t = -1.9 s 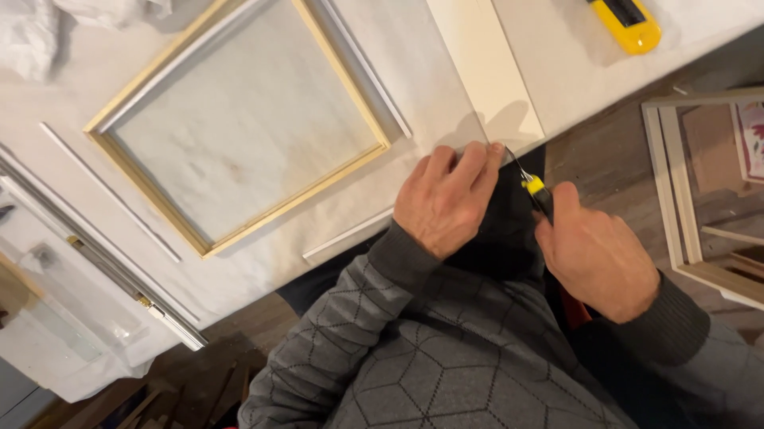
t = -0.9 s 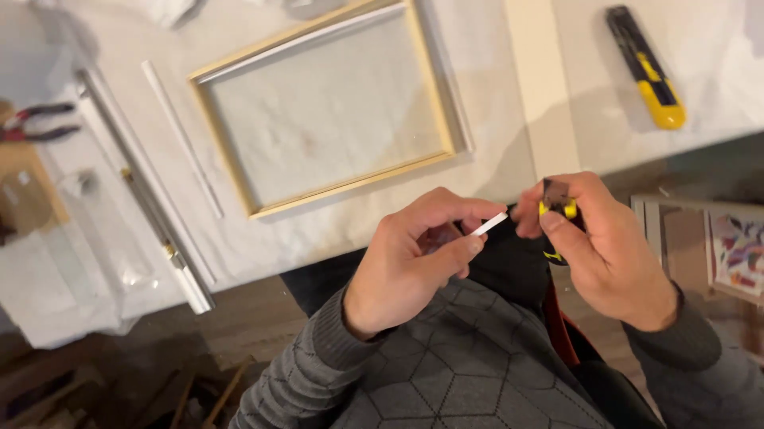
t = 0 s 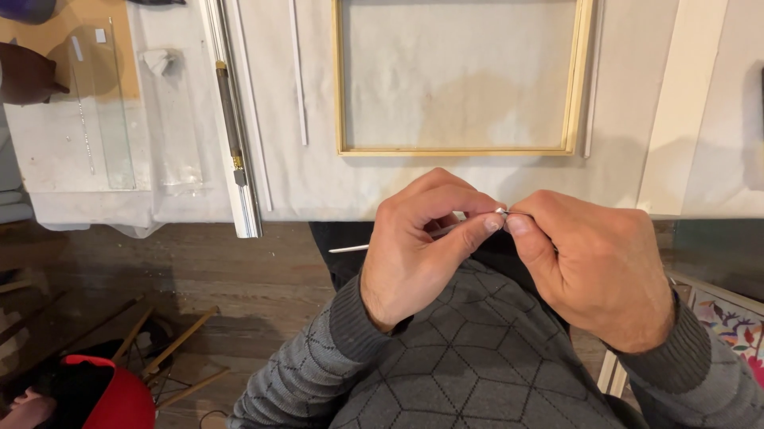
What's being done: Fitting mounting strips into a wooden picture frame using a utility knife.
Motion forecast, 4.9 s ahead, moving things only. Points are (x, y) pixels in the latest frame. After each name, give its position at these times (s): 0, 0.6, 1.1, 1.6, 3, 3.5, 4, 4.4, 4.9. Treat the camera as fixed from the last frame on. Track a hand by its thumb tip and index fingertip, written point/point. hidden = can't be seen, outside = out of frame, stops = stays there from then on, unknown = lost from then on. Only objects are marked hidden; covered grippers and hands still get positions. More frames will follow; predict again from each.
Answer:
thin white mounting strip: (439, 229) (454, 238) (475, 226) (452, 237) (496, 226) (213, 212) (328, 180) (400, 177) (401, 178)
yellow and black utility knife: hidden hidden hidden hidden (572, 268) (618, 260) (654, 254) (679, 249) (728, 226)
left hand: (493, 222)/(496, 212) (505, 239)/(517, 209) (506, 233)/(516, 211) (507, 232)/(511, 217) (513, 242)/(512, 219) (101, 172)/(104, 176) (206, 125)/(212, 134) (287, 131)/(287, 137) (297, 134)/(300, 141)
right hand: (512, 218)/(522, 222) (520, 244)/(538, 251) (532, 231)/(539, 232) (524, 231)/(542, 240) (543, 231)/(535, 228) unknown

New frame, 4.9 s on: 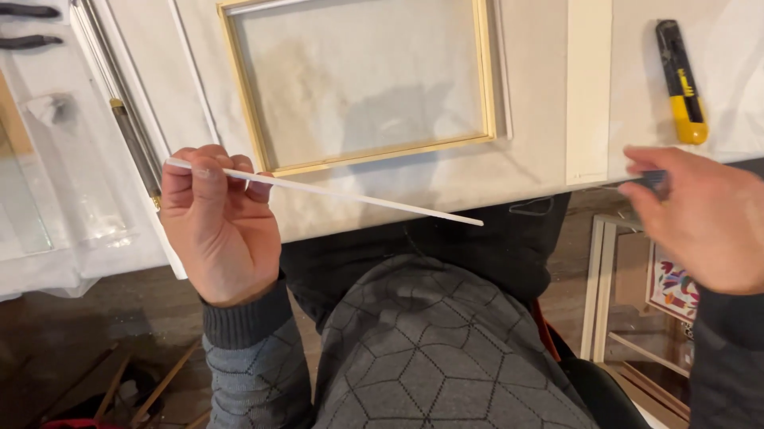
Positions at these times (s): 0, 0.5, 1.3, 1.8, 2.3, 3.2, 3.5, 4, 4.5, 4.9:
thin white mounting strip: (325, 192) (337, 196) (356, 182) (404, 155) (385, 153) (384, 151) (385, 155) (387, 153) (388, 154) (379, 144)
yellow and black utility knife: (654, 181) (611, 192) (535, 211) (554, 141) (542, 134) (534, 147) (518, 147) (530, 147) (523, 144) (615, 106)
left hand: (196, 167)/(203, 173) (222, 162)/(229, 171) (237, 170)/(241, 170) (265, 192)/(234, 172) (284, 188)/(264, 166) (281, 183)/(279, 168) (292, 185)/(280, 170) (304, 184)/(287, 171) (303, 182)/(286, 168) (300, 183)/(276, 170)
right hand: (617, 184)/(644, 180) (710, 227)/(735, 203) (492, 205)/(488, 187) (512, 138)/(513, 127) (502, 136)/(499, 130) (496, 154)/(500, 130) (487, 152)/(490, 137) (491, 148)/(499, 124) (493, 144)/(501, 136) (489, 120)/(497, 112)

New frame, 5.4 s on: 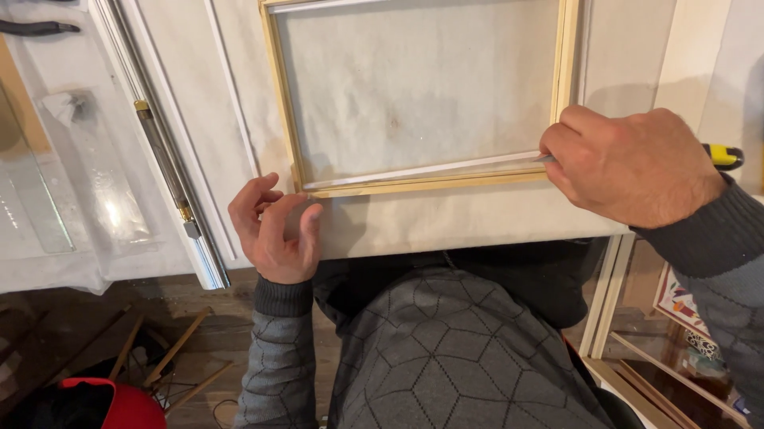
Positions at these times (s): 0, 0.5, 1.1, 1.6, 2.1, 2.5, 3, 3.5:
thin white mounting strip: (424, 170) (633, 91) (665, 215) (666, 163) (491, 125) (459, 165) (445, 170) (428, 171)
yellow and black utility knife: (716, 156) (716, 144) (602, 240) (589, 242) (639, 189) (609, 183) (582, 190) (585, 201)
left hand: (323, 202)/(301, 195) (309, 200)/(291, 193) (295, 189)/(284, 184) (295, 192)/(284, 185) (295, 213)/(281, 184) (305, 217)/(295, 186) (311, 211)/(311, 192) (312, 206)/(314, 189)
right hand: (554, 167)/(571, 154) (663, 133)/(676, 121) (618, 217)/(630, 196) (627, 186)/(626, 185) (602, 163)/(600, 161) (576, 169)/(561, 157) (555, 188)/(547, 179) (554, 188)/(548, 168)

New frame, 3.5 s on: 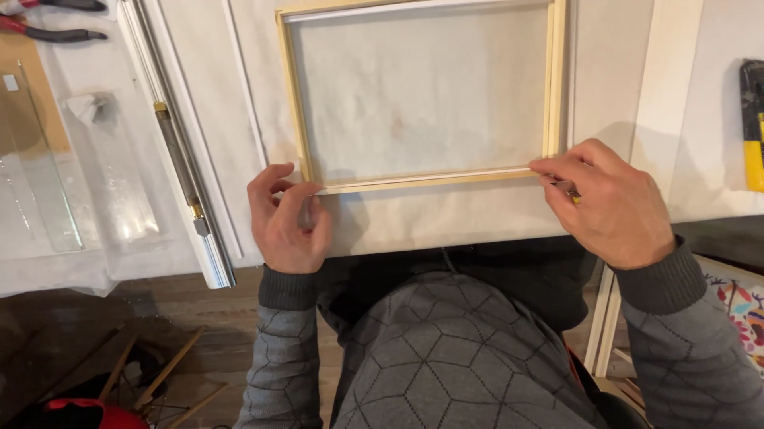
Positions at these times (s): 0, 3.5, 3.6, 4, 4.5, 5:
thin white mounting strip: (424, 179) (433, 192) stops
yellow and black utility knife: (573, 194) hidden hidden (614, 175) (623, 156) (620, 158)
shiny snap-off blade: hidden hidden hidden outside (358, 202) (292, 220)
left hand: (311, 205)/(314, 188) outside outside outside (338, 233)/(329, 209) (292, 251)/(270, 232)

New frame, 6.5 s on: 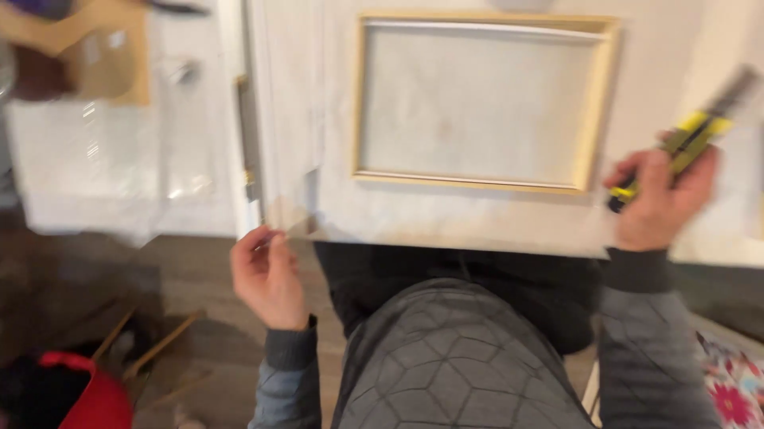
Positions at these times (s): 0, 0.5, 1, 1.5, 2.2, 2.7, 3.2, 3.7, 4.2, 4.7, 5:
yellow and black utility knife: (678, 145) (669, 158) (664, 154) (668, 164) (668, 163) (665, 163) (553, 219) (446, 229) (118, 197) (462, 236) (463, 232)
short dark snap-off blade: (738, 88) outside (763, 90) outside outside outside (589, 161) (404, 176) hidden hidden hidden
left hand: (288, 238)/(276, 227) (353, 228)/(346, 215) (362, 229)/(354, 218) (367, 229)/(358, 218) (373, 228)/(366, 217) (385, 230)/(380, 218) (504, 224)/(519, 190) (424, 221)/(463, 199) (25, 186)/(92, 177) (471, 233)/(482, 205) (447, 206)/(484, 199)
right hand: (661, 157)/(664, 150) (677, 155)/(657, 149) (670, 153)/(650, 150) (688, 158)/(650, 160) (685, 157)/(645, 166) (688, 160)/(644, 164) (622, 205)/(550, 206) (476, 278)/(473, 258) (484, 286)/(476, 294) (478, 255)/(474, 237) (467, 257)/(472, 213)

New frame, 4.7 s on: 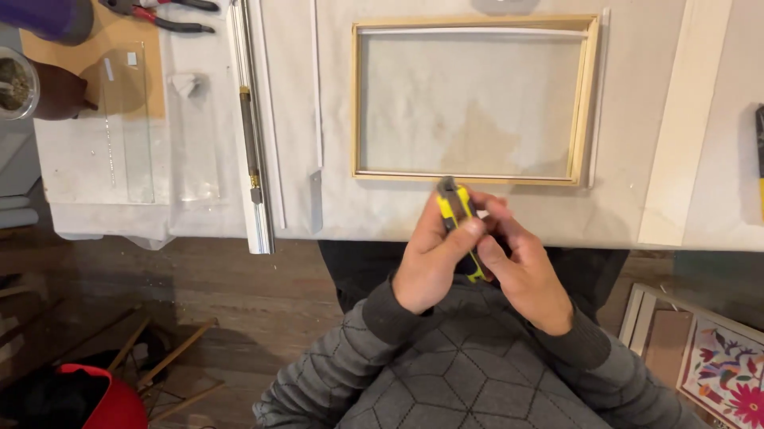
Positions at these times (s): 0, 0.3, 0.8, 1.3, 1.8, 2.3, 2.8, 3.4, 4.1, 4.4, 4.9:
yellow and black utility knife: (461, 226) (461, 222) (436, 184) (317, 200) (313, 239) (69, 207) (280, 219) (311, 211) (307, 263) (284, 257) (323, 245)
shiny snap-off blade: (316, 201) (316, 201) (316, 201) (316, 201) (316, 201) (316, 201) (316, 201) (310, 189) (312, 221) (337, 230) (378, 223)
short dark snap-off blade: hidden hidden hidden (421, 228) (337, 246) (188, 208) (81, 180) stops
black knife blade slider: hidden hidden hidden (469, 235) (416, 244) (439, 236) (436, 229) (435, 227) (436, 228) (435, 222) (433, 235)
left hand: (468, 220)/(478, 194) (444, 195)/(480, 188) (405, 154)/(437, 141) (333, 181)/(329, 169) (343, 234)/(320, 224) (76, 177)/(53, 192) (290, 216)/(274, 213) (310, 217)/(301, 214) (307, 259)/(306, 234) (298, 230)/(300, 233) (345, 222)/(343, 223)
right hand: (478, 245)/(474, 229) (466, 247)/(471, 205) (467, 222)/(456, 202) (440, 234)/(435, 234) (390, 248)/(391, 220) (416, 241)/(417, 217) (415, 235)/(415, 213) (417, 235)/(415, 214) (418, 236)/(415, 216) (416, 232)/(414, 216) (412, 244)/(407, 228)

